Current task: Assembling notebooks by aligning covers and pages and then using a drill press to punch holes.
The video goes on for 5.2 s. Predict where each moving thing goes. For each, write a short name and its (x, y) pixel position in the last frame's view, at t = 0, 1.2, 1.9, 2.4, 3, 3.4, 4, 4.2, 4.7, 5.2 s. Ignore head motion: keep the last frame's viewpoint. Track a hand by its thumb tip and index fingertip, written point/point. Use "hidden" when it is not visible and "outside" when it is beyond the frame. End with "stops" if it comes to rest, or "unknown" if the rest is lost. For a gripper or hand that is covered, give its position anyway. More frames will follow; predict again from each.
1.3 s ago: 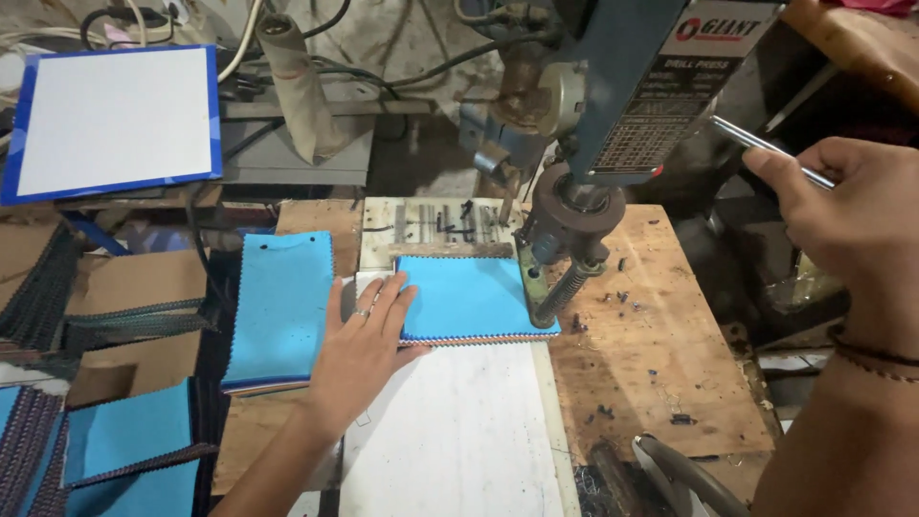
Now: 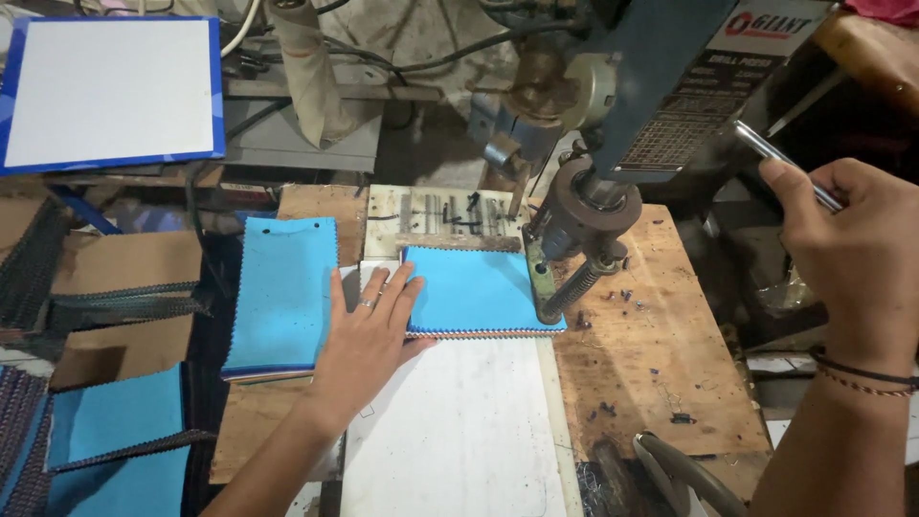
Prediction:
chrome drill press feed lever: (790, 167) (772, 169) (762, 168) (761, 174) (762, 176) (758, 174) (756, 177) (752, 177) stops
right hand: (774, 160)/(797, 216) (746, 195)/(801, 249) (752, 180)/(775, 242) (753, 184)/(771, 246) (756, 187)/(768, 239) (752, 187)/(764, 239) (750, 188)/(765, 245) (748, 189)/(754, 233) (745, 190)/(757, 240) (744, 189)/(749, 239)

